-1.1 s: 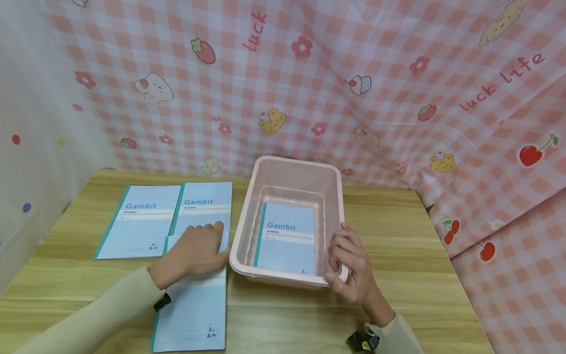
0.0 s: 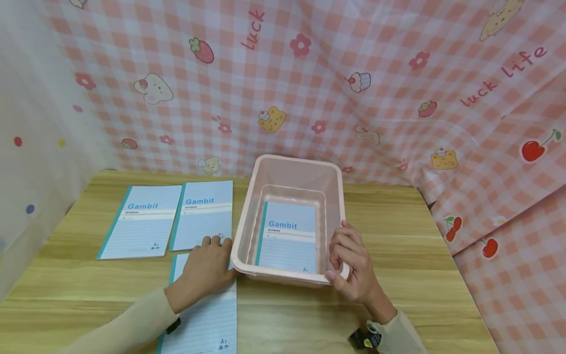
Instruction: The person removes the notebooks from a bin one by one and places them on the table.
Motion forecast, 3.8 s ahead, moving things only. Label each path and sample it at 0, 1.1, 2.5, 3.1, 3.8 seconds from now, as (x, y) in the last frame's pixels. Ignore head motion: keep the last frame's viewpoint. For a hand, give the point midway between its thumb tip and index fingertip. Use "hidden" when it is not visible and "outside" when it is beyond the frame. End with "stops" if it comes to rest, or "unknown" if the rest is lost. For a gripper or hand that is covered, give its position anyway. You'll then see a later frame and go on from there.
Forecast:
left hand: (237, 253) (239, 188) (311, 162) (323, 187) (313, 200)

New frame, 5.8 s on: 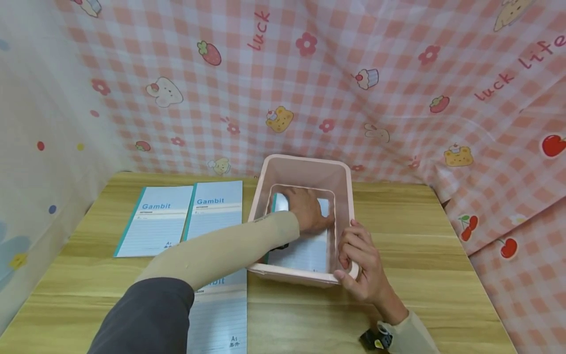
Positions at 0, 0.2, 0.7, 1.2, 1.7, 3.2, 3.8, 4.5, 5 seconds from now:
light blue Gambit notebook: (298, 235) (298, 235) (301, 229) (305, 211) (305, 185) (198, 215) (165, 270) (137, 299) (138, 306)
left hand: (317, 205) (316, 205) (320, 197) (321, 178) (320, 151) (210, 169) (194, 227) (179, 251) (182, 260)

